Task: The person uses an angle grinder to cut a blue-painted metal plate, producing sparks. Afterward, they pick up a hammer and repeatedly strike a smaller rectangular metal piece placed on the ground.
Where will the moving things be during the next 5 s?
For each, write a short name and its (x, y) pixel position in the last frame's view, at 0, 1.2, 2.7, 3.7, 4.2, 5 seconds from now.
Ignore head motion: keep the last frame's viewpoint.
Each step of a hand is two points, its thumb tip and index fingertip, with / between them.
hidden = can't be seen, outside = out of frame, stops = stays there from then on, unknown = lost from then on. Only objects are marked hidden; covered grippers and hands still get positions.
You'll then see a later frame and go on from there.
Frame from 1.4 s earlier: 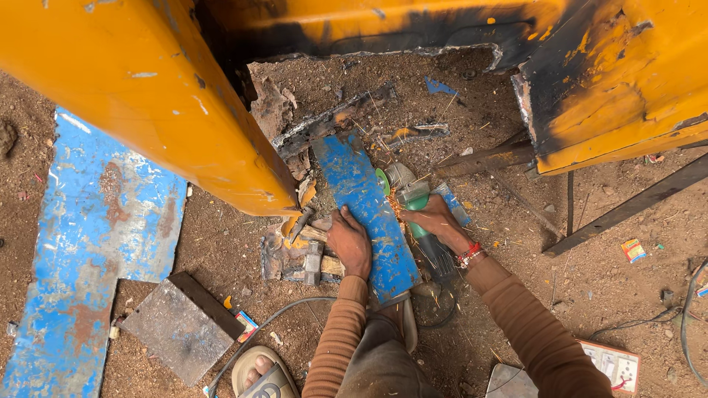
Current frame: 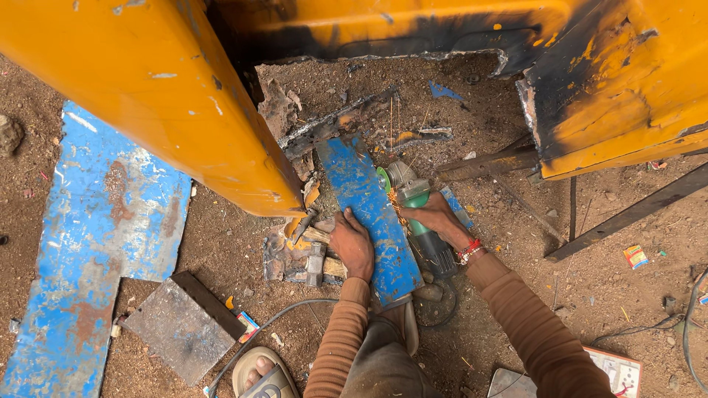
green and black angle grinder: (421, 220) (419, 219) (494, 258) (523, 305) (489, 266) (446, 251)
narrow blue-painted metal plate: (368, 219) (367, 220) (380, 220) (389, 275) stops
left hand: (347, 209)/(351, 221) (347, 210)/(351, 222) (354, 216)/(357, 213) (368, 280)/(342, 292) (366, 247)/(354, 246) (361, 246)/(355, 239)
right hand: (402, 214)/(405, 209) (403, 210)/(404, 206) (480, 251)/(479, 243) (509, 298)/(509, 283) (468, 267)/(470, 250) (429, 256)/(432, 249)

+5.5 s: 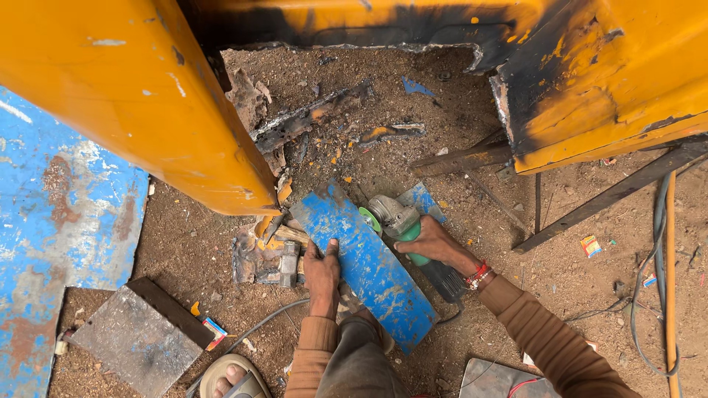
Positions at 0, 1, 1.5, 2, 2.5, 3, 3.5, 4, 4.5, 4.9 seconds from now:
green and black angle grinder: (414, 243) (407, 236) (407, 238) (406, 238) (404, 235) stops
right hand: (398, 248)/(400, 240) (392, 241)/(392, 233) (393, 245)/(392, 234) (392, 244)/(394, 236) (390, 240)/(390, 232) (387, 238)/(387, 227) (389, 241)/(390, 233) (387, 239)/(390, 235) (385, 236)/(384, 228) (382, 236)/(382, 224)

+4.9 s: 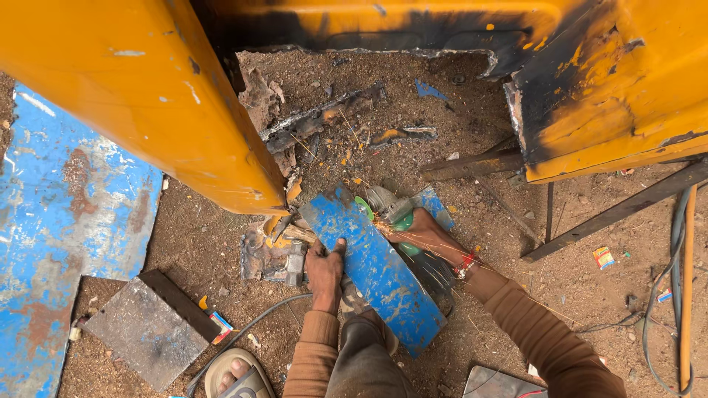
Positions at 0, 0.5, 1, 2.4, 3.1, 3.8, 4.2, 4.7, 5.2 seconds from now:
green and black angle grinder: (407, 233) (406, 231) (407, 230) (403, 226) (403, 223) (399, 218) stops
left hand: (343, 239)/(335, 232) (345, 240)/(337, 235) (345, 240)/(337, 234) (345, 241)/(339, 234) (345, 241)/(338, 248) (346, 241)/(342, 244) (347, 239)/(343, 231) stops
right hand: (388, 237)/(389, 226) (390, 238)/(388, 226) (390, 237)/(390, 226) (385, 231)/(387, 223) (387, 229)/(387, 218) (382, 221)/(384, 214) stops

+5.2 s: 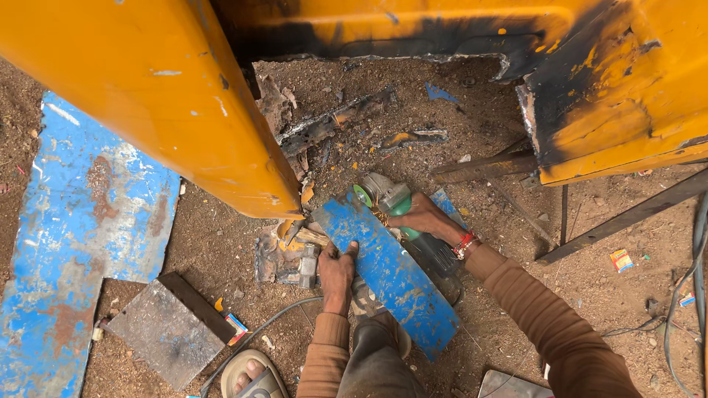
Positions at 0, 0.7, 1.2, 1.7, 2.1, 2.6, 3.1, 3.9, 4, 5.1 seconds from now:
green and black angle grinder: (406, 220) (405, 221) (405, 223) (403, 223) (404, 221) (401, 218) (402, 218) (400, 213) (400, 211) (540, 344)
narrow blue-painted metal plate: (385, 274) (385, 278) (383, 279) (384, 279) (384, 279) (384, 277) (385, 277) (386, 276) (386, 275) (350, 179)
left hand: (355, 243)/(351, 234) (356, 245)/(352, 238) (355, 246)/(351, 239) (355, 246)/(352, 237) (357, 246)/(351, 238) (355, 246)/(351, 238) (356, 245)/(352, 239) (356, 245)/(353, 239) (356, 245)/(352, 240) (306, 180)/(319, 179)
right hand: (391, 225)/(390, 217) (391, 226)/(393, 219) (390, 226)/(392, 221) (390, 226)/(391, 219) (388, 224)/(390, 218) (386, 222)/(389, 217) (385, 221)/(388, 213) (384, 218)/(387, 208) (383, 215)/(386, 207) (527, 338)/(524, 330)

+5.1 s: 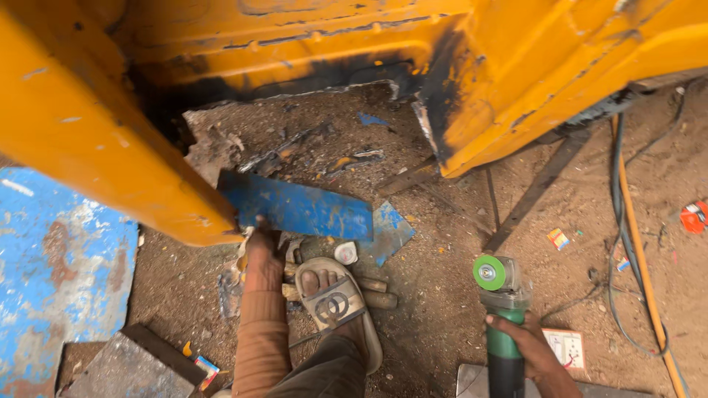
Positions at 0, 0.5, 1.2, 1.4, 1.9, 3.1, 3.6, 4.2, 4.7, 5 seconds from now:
green and black angle grinder: (503, 326) (523, 314) (551, 335) (523, 331) (590, 327) (575, 314) (571, 320) (566, 327) (556, 338) (561, 353)
narrow blue-painted metal plate: (297, 208) (335, 229) stops
left hand: (259, 217)/(273, 215) (426, 388)/(463, 351) (429, 357)/(430, 313) (418, 375)/(414, 326) (413, 344)/(411, 318) (402, 328)/(404, 313) (397, 317)/(401, 302) (393, 316)/(397, 301) stops
right hand: (490, 322)/(488, 316) (501, 300)/(495, 299) (492, 313)/(478, 302) (471, 310)/(463, 298) (486, 282)/(480, 282) (485, 277)/(478, 278) (485, 277)/(479, 277) (486, 278)/(479, 278) (481, 285)/(467, 288) (486, 299)/(462, 304)

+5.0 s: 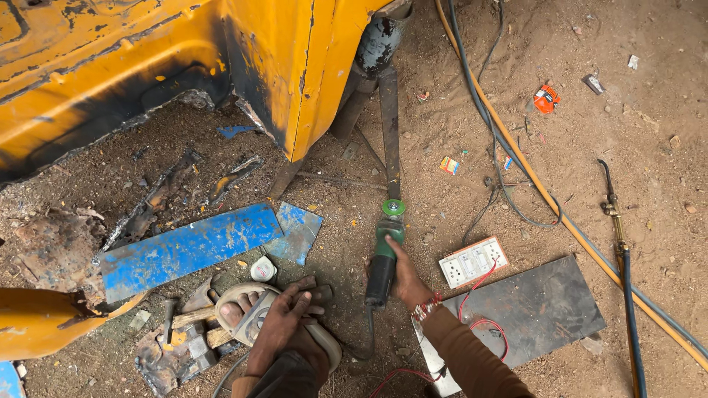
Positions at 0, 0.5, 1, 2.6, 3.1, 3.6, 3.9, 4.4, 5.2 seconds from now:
green and black angle grinder: (386, 252) (419, 266) (470, 267) outside outside outside outside hidden hidden
left hand: (309, 294)/(312, 279) (301, 296)/(308, 281) (288, 299)/(292, 281) unknown
right hand: (387, 236)/(374, 250) (390, 286)/(391, 283) (405, 266)/(414, 268) (443, 355)/(442, 353) unknown

